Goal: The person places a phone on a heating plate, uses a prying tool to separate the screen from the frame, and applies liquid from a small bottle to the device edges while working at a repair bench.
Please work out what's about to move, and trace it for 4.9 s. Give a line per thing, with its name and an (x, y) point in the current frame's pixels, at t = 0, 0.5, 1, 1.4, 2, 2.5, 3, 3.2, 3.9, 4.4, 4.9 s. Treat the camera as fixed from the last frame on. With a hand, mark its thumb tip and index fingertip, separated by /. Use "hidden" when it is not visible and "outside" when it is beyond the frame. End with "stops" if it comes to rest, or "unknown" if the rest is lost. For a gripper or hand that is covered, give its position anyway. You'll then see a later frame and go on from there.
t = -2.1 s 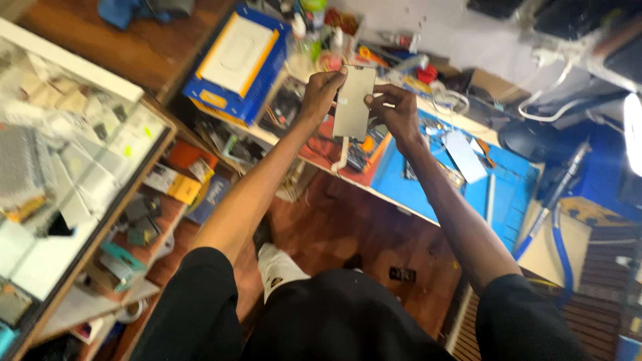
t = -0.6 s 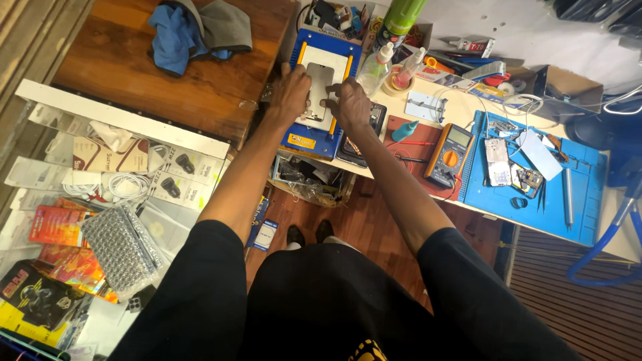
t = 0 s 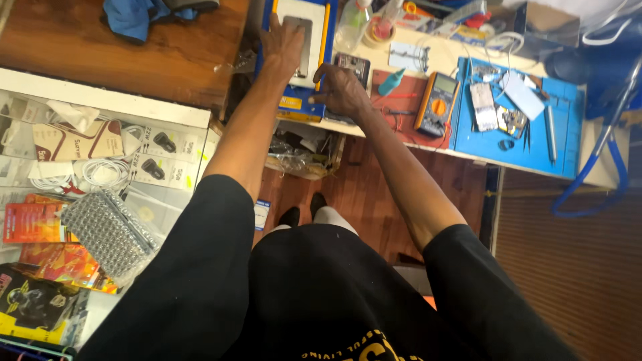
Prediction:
phone screen panel with flex cable: (296, 46) (299, 42) (301, 41) (303, 40) (302, 42) (301, 40) (301, 41) (299, 40) (301, 39) (305, 43) (312, 50)
left hand: (292, 55)/(297, 34) (298, 43)/(301, 32) (299, 58)/(302, 34) (299, 61)/(309, 24) (299, 57)/(306, 29) (301, 60)/(306, 42) (291, 71)/(295, 63) (291, 64)/(294, 61) (287, 58)/(294, 57) (314, 39)/(308, 34) (321, 13)/outside
right hand: (313, 103)/(320, 82) (316, 120)/(313, 103) (317, 108)/(313, 98) (315, 119)/(314, 102) (309, 124)/(312, 103) (311, 119)/(312, 102) (314, 116)/(313, 103) (310, 125)/(312, 103) (314, 124)/(321, 106) (299, 75)/(323, 50) (335, 38)/(343, 35)

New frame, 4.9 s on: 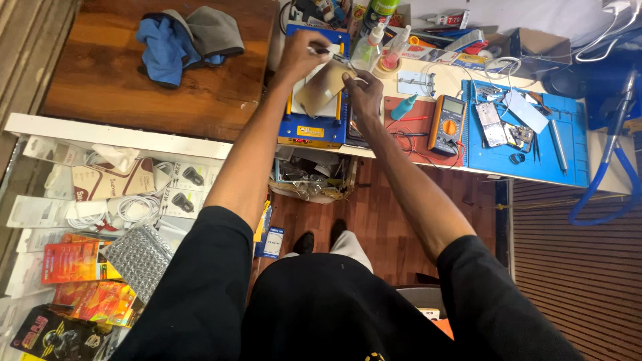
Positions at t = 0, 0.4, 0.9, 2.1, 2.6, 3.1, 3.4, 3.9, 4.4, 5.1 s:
phone screen panel with flex cable: (323, 87) (318, 57) (315, 42) (310, 95) (310, 110) (326, 87) (348, 63) (356, 52) (345, 59) (345, 48)
left hand: (330, 56)/(331, 43) (309, 75)/(304, 66) (304, 68)/(298, 65) (294, 80)/(298, 76) (295, 91)/(299, 92) (290, 93)/(296, 93) (299, 94)/(303, 90) (301, 98)/(303, 91) (296, 87)/(298, 94) (308, 76)/(311, 71)
right hand: (344, 76)/(350, 73) (330, 67)/(341, 62) (321, 83)/(324, 72) (332, 142)/(336, 128) (331, 151)/(334, 125) (323, 131)/(331, 120) (329, 104)/(328, 99) (326, 103)/(331, 104) (328, 111)/(330, 110) (302, 111)/(313, 77)

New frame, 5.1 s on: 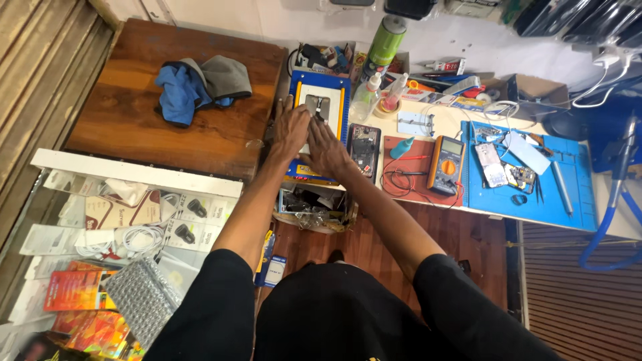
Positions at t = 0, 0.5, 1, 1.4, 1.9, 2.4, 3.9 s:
phone screen panel with flex cable: (315, 119) (314, 116) (315, 118) (332, 105) stops
left hand: (303, 121)/(306, 117) (311, 121)/(310, 108) (312, 127)/(311, 124) (366, 133)/(369, 128) (452, 129)/(451, 125) (443, 104)/(439, 97) (473, 95)/(466, 85)
right hand: (295, 155)/(307, 123) (299, 155)/(301, 126) (298, 161)/(300, 128) (336, 157)/(334, 148) (419, 134)/(425, 125) (473, 125)/(472, 117) (514, 97)/(515, 86)

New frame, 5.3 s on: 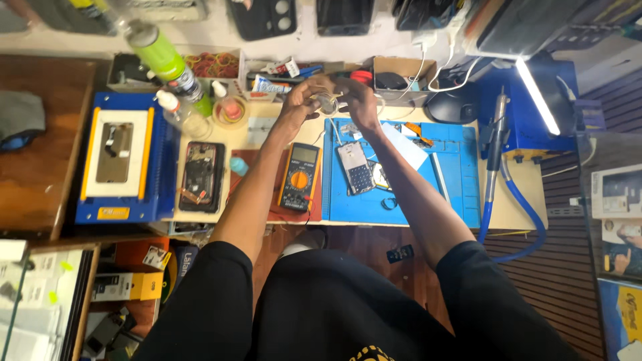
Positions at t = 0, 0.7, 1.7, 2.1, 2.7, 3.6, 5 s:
clear spool of gold wire: (325, 102) (261, 138) (175, 130) (179, 94) (174, 109) (103, 117) (71, 93)
left hand: (321, 105)/(322, 84) (263, 130)/(271, 121) (166, 124)/(171, 111) (167, 88)/(173, 84) (167, 97)/(178, 89) (95, 119)/(92, 102) (81, 116)/(66, 70)
right hand: (346, 93)/(337, 80) (293, 140)/(289, 139) (303, 121)/(300, 123) (327, 74)/(324, 78) (255, 98)/(255, 73) (126, 128)/(126, 134) (77, 76)/(86, 79)

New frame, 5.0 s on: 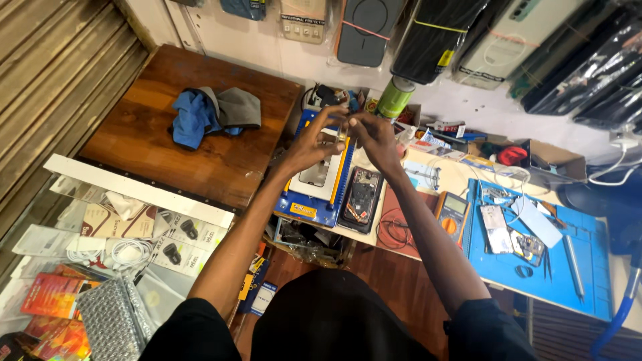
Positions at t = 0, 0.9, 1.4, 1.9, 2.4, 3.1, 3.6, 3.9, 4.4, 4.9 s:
clear spool of gold wire: (341, 130) (340, 108) (338, 84) (349, 104) (351, 97) (366, 105) (355, 97) (367, 113) (352, 90) (331, 76)
left hand: (344, 150)/(341, 113) (333, 124)/(341, 87) (342, 98)/(338, 65) (341, 119)/(360, 86) (355, 115)/(356, 71) (360, 129)/(373, 84) (357, 114)/(360, 73) (365, 136)/(378, 94) (343, 92)/(350, 82) (329, 80)/(327, 67)
right hand: (353, 120)/(347, 122) (353, 101)/(351, 101) (343, 121)/(341, 118) (373, 88)/(370, 85) (355, 118)/(352, 115) (383, 94)/(378, 93) (367, 119)/(366, 118) (387, 94)/(386, 94) (365, 116)/(360, 118) (371, 124)/(368, 122)

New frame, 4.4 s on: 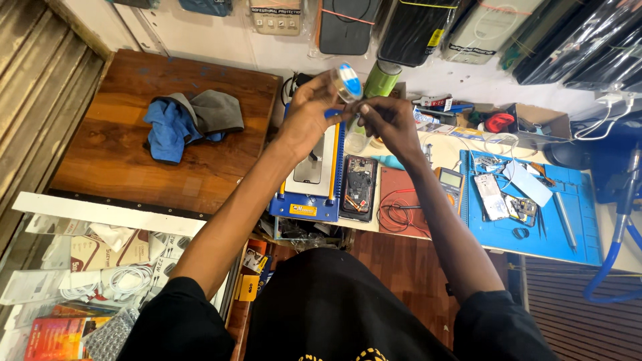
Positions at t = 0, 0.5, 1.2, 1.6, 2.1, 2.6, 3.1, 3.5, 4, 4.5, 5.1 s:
clear spool of gold wire: (347, 83) (322, 70) (247, 56) (239, 57) (201, 51) (242, 60) (331, 70) (322, 67) (364, 118) (359, 93) (379, 123)
left hand: (338, 87)/(342, 73) (321, 76)/(315, 59) (251, 60)/(235, 50) (252, 64)/(226, 53) (215, 56)/(185, 51) (256, 72)/(235, 44) (338, 91)/(320, 51) (332, 88)/(313, 49) (357, 137)/(372, 94) (367, 115)/(358, 67) (367, 142)/(386, 98)
right hand: (362, 109)/(357, 110) (370, 117)/(367, 115) (400, 126)/(396, 131) (409, 124)/(403, 130) (418, 144)/(413, 144) (408, 169)/(408, 151) (325, 120)/(318, 121) (352, 119)/(341, 121) (399, 75)/(393, 82) (359, 128)/(355, 136) (393, 90)/(388, 96)

